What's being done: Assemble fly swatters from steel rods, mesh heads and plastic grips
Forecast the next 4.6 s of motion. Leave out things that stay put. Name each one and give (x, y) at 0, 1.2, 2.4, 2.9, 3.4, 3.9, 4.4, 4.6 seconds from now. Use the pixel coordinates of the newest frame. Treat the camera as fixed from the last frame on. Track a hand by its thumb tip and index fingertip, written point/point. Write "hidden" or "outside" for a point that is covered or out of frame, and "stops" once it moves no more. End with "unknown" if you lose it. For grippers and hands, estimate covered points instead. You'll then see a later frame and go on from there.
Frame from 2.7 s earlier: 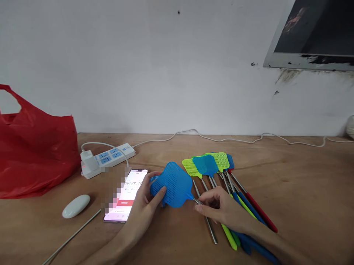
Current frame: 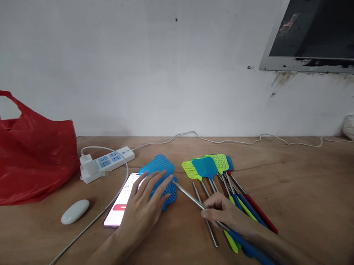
blue fly swatter: (200, 205) (201, 206) (209, 211) (207, 201) (214, 189) (214, 193) (217, 191) (217, 191)
left hand: (165, 191)/(172, 180) (154, 179)/(148, 164) (164, 184)/(159, 170) (160, 180)/(153, 169) (173, 205)/(175, 188) (175, 212)/(179, 192) (176, 211)/(169, 189) (175, 208)/(174, 191)
right hand: (198, 209)/(216, 225) (198, 211)/(211, 227) (205, 240)/(207, 241) (203, 195)/(207, 219) (206, 185)/(205, 177) (213, 189)/(210, 187) (210, 192)/(206, 195) (210, 193)/(206, 197)

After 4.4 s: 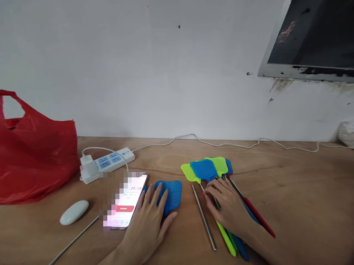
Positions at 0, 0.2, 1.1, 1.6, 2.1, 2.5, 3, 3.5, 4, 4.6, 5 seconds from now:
blue mesh swatter head: (168, 195) (168, 195) (168, 195) (168, 195) (168, 195) (168, 195) (168, 195) (168, 195) (168, 195) (173, 235) (172, 224)
steel rod: (204, 216) (204, 216) (207, 216) (211, 199) (207, 189) (205, 190) (203, 191) (201, 196) (200, 197) (211, 192) (212, 192)
blue plastic grip: (140, 200) hidden hidden (159, 215) (174, 217) (171, 213) (167, 211) (172, 213) (172, 220) (206, 235) (210, 235)
left hand: (175, 213)/(169, 191) (174, 210)/(173, 193) (149, 204)/(164, 193) (167, 209)/(176, 195) (180, 219)/(184, 214) (178, 213)/(180, 208) (177, 205)/(177, 207) (179, 209)/(179, 211) (182, 213)/(184, 214) (176, 213)/(177, 203) (181, 224)/(174, 199)
right hand: (209, 195)/(205, 198) (209, 196)/(205, 200) (203, 208)/(198, 202) (207, 190)/(209, 179) (213, 178)/(211, 185) (213, 180)/(210, 183) (208, 186)/(208, 186) (205, 187)/(206, 193) (205, 191)/(200, 194) (209, 181)/(209, 191) (210, 179)/(208, 188)

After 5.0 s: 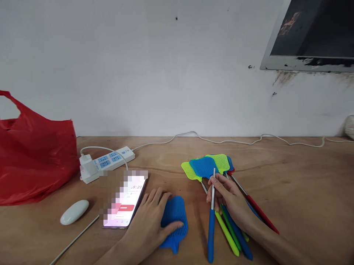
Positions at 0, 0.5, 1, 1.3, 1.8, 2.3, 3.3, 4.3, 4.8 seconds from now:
blue mesh swatter head: (173, 222) (170, 213) (168, 219) (166, 219) (171, 207) (175, 203) (176, 208) (169, 189) (171, 193)
steel rod: (213, 191) (215, 192) (214, 193) (213, 193) (213, 194) (214, 195) (213, 197) (205, 210) (207, 216)
blue plastic grip: (211, 236) (224, 239) (224, 240) (224, 240) (225, 240) (226, 240) (229, 238) (249, 244) (251, 247)
left hand: (182, 223)/(175, 198) (173, 231)/(172, 201) (175, 231)/(171, 201) (172, 217)/(173, 202) (173, 222)/(178, 216) (176, 222)/(176, 193) (177, 225)/(175, 189) (169, 190)/(166, 182) (172, 195)/(168, 182)
right hand: (211, 177)/(209, 186) (210, 177)/(207, 186) (208, 179)/(205, 187) (208, 179)/(205, 188) (209, 180)/(205, 191) (208, 179)/(205, 191) (207, 181)/(202, 192) (197, 204)/(195, 222) (196, 211)/(196, 231)

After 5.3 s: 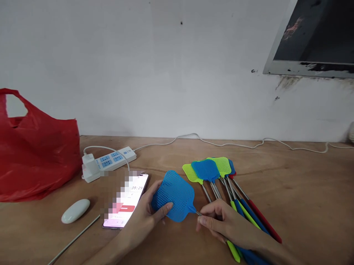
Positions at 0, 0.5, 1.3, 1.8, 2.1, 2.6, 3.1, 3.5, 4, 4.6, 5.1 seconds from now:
blue mesh swatter head: (174, 196) (185, 177) (226, 177) (230, 183) (235, 176) (236, 175) (237, 170) (237, 172) (232, 172) (227, 177) (230, 170)
steel rod: (210, 223) (217, 214) (196, 205) (196, 211) (199, 207) (200, 206) (201, 202) (198, 202) (197, 201) (194, 204) (200, 203)
blue plastic grip: (252, 255) (245, 253) (168, 236) (167, 233) (167, 239) (162, 246) (166, 230) (164, 227) (165, 225) (166, 229) (178, 236)
left hand: (173, 201)/(169, 184) (168, 190)/(163, 172) (186, 221)/(178, 228) (190, 222)/(174, 239) (189, 222)/(175, 240) (189, 221)/(176, 240) (188, 218)/(183, 237) (185, 215)/(181, 233) (186, 213)/(181, 232) (186, 216)/(181, 233) (179, 207)/(182, 206)
right hand: (196, 218)/(198, 237) (202, 197)/(201, 213) (209, 189)/(207, 189) (208, 195)/(207, 197) (215, 188)/(215, 192) (216, 186)/(218, 191) (219, 181)/(218, 183) (216, 185)/(214, 187) (223, 179)/(220, 187) (215, 185)/(214, 195) (211, 188)/(205, 191)

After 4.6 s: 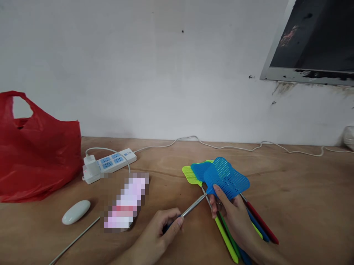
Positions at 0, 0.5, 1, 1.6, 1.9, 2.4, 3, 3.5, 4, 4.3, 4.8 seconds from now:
blue mesh swatter head: (226, 179) (225, 173) (204, 168) (195, 170) (192, 173) stops
steel rod: (194, 205) (199, 204) (209, 214) (207, 201) (206, 202) stops
blue plastic grip: (167, 228) (176, 234) (210, 249) (222, 243) (221, 246) (220, 241) stops
red mesh swatter head: hidden hidden hidden hidden hidden hidden (230, 177) (230, 175) (233, 166) (234, 150) (201, 167)
steel rod with red grip: (256, 214) (256, 214) (256, 214) (256, 214) (256, 214) (256, 214) (256, 214) (258, 218) (259, 220) (258, 208) (239, 224)
left hand: (186, 217)/(180, 234) (178, 208)/(182, 207) (174, 208)/(172, 191) (177, 219)/(181, 217) (177, 220)/(182, 218) (177, 222)/(182, 219) (177, 222)/(182, 215) (176, 221)/(182, 218) (175, 222)/(182, 217) (175, 222)/(182, 217) (176, 218)/(181, 216)
right hand: (214, 186)/(213, 197) (210, 190)/(204, 193) (206, 190)/(204, 199) (203, 195)/(204, 183) (203, 198)/(197, 196) (204, 200)/(198, 194) (216, 191)/(216, 195) (242, 188)/(236, 183) (237, 182)/(238, 184) (237, 171)/(238, 171) (212, 182)/(212, 195)

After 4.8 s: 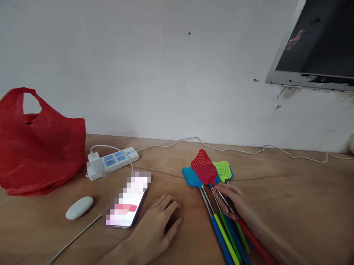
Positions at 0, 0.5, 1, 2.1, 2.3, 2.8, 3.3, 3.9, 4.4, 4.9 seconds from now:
red mesh swatter head: (204, 168) (195, 175) (185, 188) (181, 188) (164, 173) (171, 201) (165, 194) (164, 186) stops
steel rod with red grip: (243, 227) (242, 230) (242, 244) (244, 246) (250, 238) (248, 231) (244, 230) (244, 231) (235, 225) (192, 204)
left hand: (177, 218)/(182, 217) (173, 204)/(176, 192) (176, 193)/(177, 190) (172, 189)/(169, 193) (161, 181)/(159, 182) (167, 196)/(170, 183) (171, 211)/(175, 198) (171, 210)/(171, 194) (174, 211)/(179, 197) (181, 215)/(185, 209)
right hand: (214, 184)/(214, 196) (211, 191)/(213, 207) (205, 204)/(211, 226) (203, 206)/(212, 225) (210, 202)/(217, 218) (214, 193)/(218, 207) (211, 193)/(217, 209) (210, 193)/(214, 209) (216, 185)/(215, 197) (216, 188)/(210, 193)

